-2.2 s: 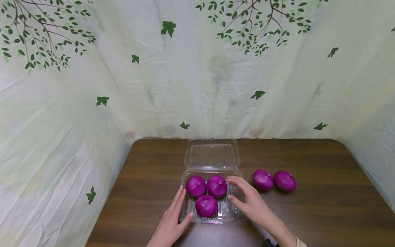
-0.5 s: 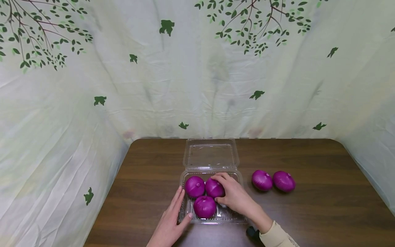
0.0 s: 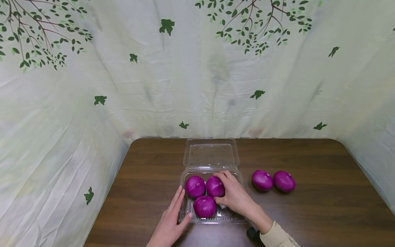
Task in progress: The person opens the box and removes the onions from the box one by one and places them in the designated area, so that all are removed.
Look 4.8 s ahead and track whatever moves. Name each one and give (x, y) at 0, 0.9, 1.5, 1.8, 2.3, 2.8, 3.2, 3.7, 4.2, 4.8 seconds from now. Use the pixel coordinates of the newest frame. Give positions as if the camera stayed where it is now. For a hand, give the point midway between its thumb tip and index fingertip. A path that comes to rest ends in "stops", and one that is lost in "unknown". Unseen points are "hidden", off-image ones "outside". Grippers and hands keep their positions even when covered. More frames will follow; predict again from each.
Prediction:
purple onion: (215, 187) (216, 183) (222, 185) (227, 185) (240, 187) (255, 187) (266, 185) (281, 183) (297, 184) (312, 184)
right hand: (208, 186) (210, 183) (215, 186) (220, 186) (233, 188) (248, 186) (258, 184) (273, 183) (287, 185) (304, 182)

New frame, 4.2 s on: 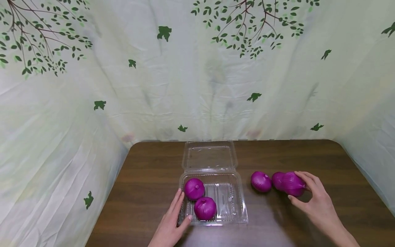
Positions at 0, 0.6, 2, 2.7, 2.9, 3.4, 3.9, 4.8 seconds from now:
purple onion: (294, 184) (309, 183) (299, 184) stops
right hand: (285, 185) (301, 182) (295, 183) (302, 183) (300, 181) (278, 185) (254, 193) (222, 200)

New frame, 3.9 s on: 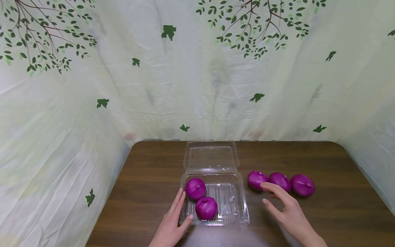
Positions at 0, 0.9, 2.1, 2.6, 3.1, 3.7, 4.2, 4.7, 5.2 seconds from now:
purple onion: (207, 208) (207, 208) (207, 208) (206, 208) (206, 208) (205, 204) (208, 198) (211, 198) (218, 200)
right hand: (257, 194) (224, 201) (202, 204) (198, 206) (197, 206) (199, 202) (202, 197) (206, 198) (213, 200)

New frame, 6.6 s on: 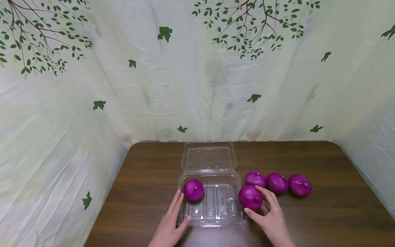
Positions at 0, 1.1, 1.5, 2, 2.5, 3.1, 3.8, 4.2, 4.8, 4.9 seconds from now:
purple onion: (251, 198) (260, 205) stops
right hand: (244, 196) (252, 202) (256, 204) (257, 203) (237, 202) (214, 203) (197, 196) (191, 191) (186, 189) (186, 189)

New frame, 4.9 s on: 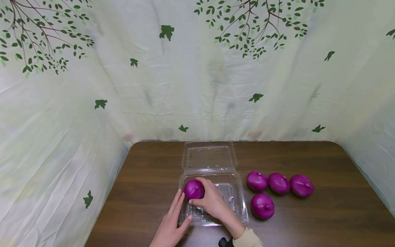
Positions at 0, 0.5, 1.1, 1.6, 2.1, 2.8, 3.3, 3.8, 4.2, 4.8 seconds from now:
purple onion: (194, 190) (194, 190) (200, 189) (204, 191) (214, 190) (234, 190) (247, 190) (263, 191) (274, 195) (289, 200)
right hand: (187, 189) (187, 191) (193, 188) (197, 190) (207, 189) (225, 189) (238, 189) (255, 190) (267, 194) (280, 199)

